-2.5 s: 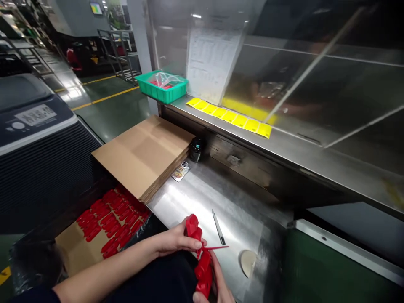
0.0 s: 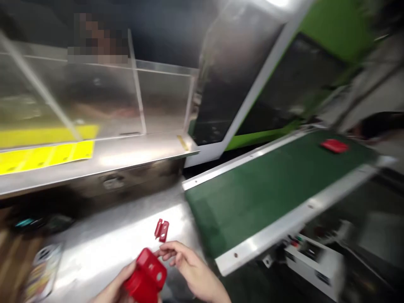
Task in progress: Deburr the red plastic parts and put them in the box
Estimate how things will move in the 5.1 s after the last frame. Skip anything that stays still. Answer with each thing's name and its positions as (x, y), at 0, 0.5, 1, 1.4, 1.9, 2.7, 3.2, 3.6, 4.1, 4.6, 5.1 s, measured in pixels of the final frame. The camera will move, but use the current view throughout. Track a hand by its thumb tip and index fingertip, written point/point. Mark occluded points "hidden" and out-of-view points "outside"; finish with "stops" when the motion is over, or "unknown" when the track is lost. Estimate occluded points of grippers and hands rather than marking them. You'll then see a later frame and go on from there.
red plastic housing: (96, 290) (104, 293) outside outside outside outside outside outside outside outside outside
metal deburring knife: hidden hidden (142, 265) (153, 279) outside outside outside outside outside (148, 299) outside
right hand: (179, 251)/(168, 251) (118, 275)/(112, 290) (121, 277)/(126, 279) (129, 276)/(133, 275) outside outside outside outside outside outside outside

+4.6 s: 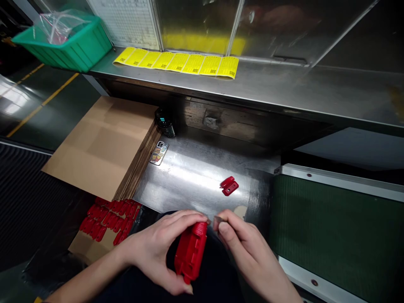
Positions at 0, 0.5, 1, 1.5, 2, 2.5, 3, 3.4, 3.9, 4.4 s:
red plastic housing: (191, 252) (191, 246) (190, 242) (188, 240) (176, 187) stops
red plastic housing: (229, 185) (229, 185) (229, 185) (229, 185) (229, 185) (212, 190) (205, 198) (195, 217) (192, 229) (208, 210)
metal deburring knife: (218, 221) (211, 230) (212, 228) (213, 227) (219, 209) (223, 199) (225, 218) (242, 210) (220, 222) (221, 231)
left hand: (187, 299)/(205, 218) (186, 293)/(204, 215) (186, 288)/(203, 213) (186, 277)/(200, 208) (182, 191)/(183, 180) (207, 202)/(206, 179) (209, 227)/(209, 181) (184, 229)/(204, 192) (192, 199)/(216, 206) (206, 213)/(204, 180)
right hand: (213, 225)/(216, 241) (212, 231)/(207, 237) (211, 232)/(204, 233) (214, 225)/(207, 225) (227, 190)/(239, 184) (209, 197)/(226, 179) (216, 211)/(225, 186) (235, 205)/(228, 217) (203, 221)/(196, 221) (220, 201)/(209, 209)

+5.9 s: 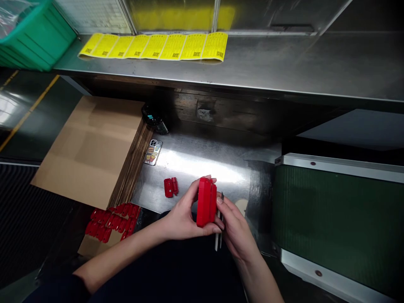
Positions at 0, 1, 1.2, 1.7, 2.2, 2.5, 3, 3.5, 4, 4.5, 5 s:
red plastic housing: (206, 202) (204, 199) (203, 198) (202, 201) (182, 227) (179, 238) (184, 250) (187, 254) (183, 249) (192, 249) (197, 269)
metal deburring knife: (219, 227) (214, 227) (214, 225) (214, 227) (211, 220) (208, 222) (229, 228) (219, 228) (220, 227) (227, 239) (219, 234)
left hand: (221, 236)/(210, 178) (216, 232)/(210, 183) (215, 228)/(206, 180) (215, 234)/(208, 184) (187, 284)/(196, 206) outside/(196, 214) outside/(207, 237) outside/(207, 248) outside/(202, 237) (190, 255)/(197, 218) outside/(193, 224)
right hand: (217, 197)/(209, 197) (211, 196)/(204, 202) (209, 195)/(202, 204) (209, 197)/(203, 207) (214, 219)/(208, 236) (209, 223)/(205, 241) (212, 218)/(206, 212) (203, 221)/(195, 217) (204, 219)/(196, 212) (212, 245)/(203, 220) (200, 226)/(201, 224)

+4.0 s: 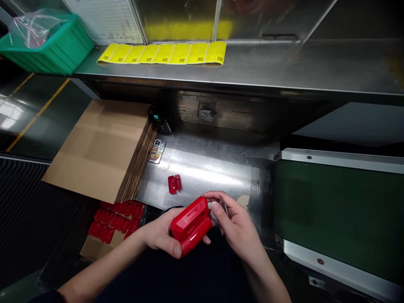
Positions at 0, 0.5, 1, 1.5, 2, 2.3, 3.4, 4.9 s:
red plastic housing: (191, 226) (200, 227) (205, 241) (196, 237) (192, 251) (191, 254) (200, 214) (192, 233)
metal deburring knife: (224, 207) (231, 213) (223, 212) (229, 224) (209, 223) (209, 224) (234, 227) (214, 218)
left hand: (181, 267)/(208, 218) (197, 236)/(203, 198) (190, 291)/(201, 200) outside/(205, 205) outside/(206, 209) outside/(210, 210) (189, 234)/(187, 197) (204, 293)/(204, 203)
right hand: (210, 199)/(202, 197) (219, 214)/(209, 202) (206, 204)/(207, 206) (229, 198)/(220, 200) (212, 227)/(209, 240) (208, 225)/(215, 248) (207, 223)/(207, 210) (213, 215)/(206, 222)

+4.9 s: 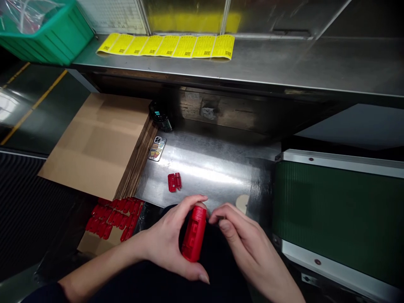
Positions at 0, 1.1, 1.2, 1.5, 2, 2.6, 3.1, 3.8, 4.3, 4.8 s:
red plastic housing: (194, 234) (193, 234) (193, 234) (194, 233) (194, 228) (192, 225) (193, 222) (194, 218) (196, 214) (191, 217)
metal deburring knife: (218, 220) (206, 219) (206, 219) (207, 218) (206, 214) (205, 211) (205, 209) (205, 206) (206, 203) (203, 206)
left hand: (207, 295)/(207, 203) (209, 287)/(210, 203) (209, 284)/(210, 203) (209, 281)/(211, 204) (207, 274)/(210, 200) (206, 266)/(206, 196) (207, 264)/(207, 196) (207, 252)/(207, 194) (208, 249)/(208, 192) (204, 253)/(203, 199)
right hand: (217, 217)/(210, 223) (206, 220)/(209, 237) (206, 219)/(210, 237) (206, 219)/(210, 236) (206, 216)/(211, 233) (206, 212)/(209, 229) (205, 210)/(208, 227) (204, 206)/(206, 222) (205, 203)/(205, 219) (203, 206)/(205, 222)

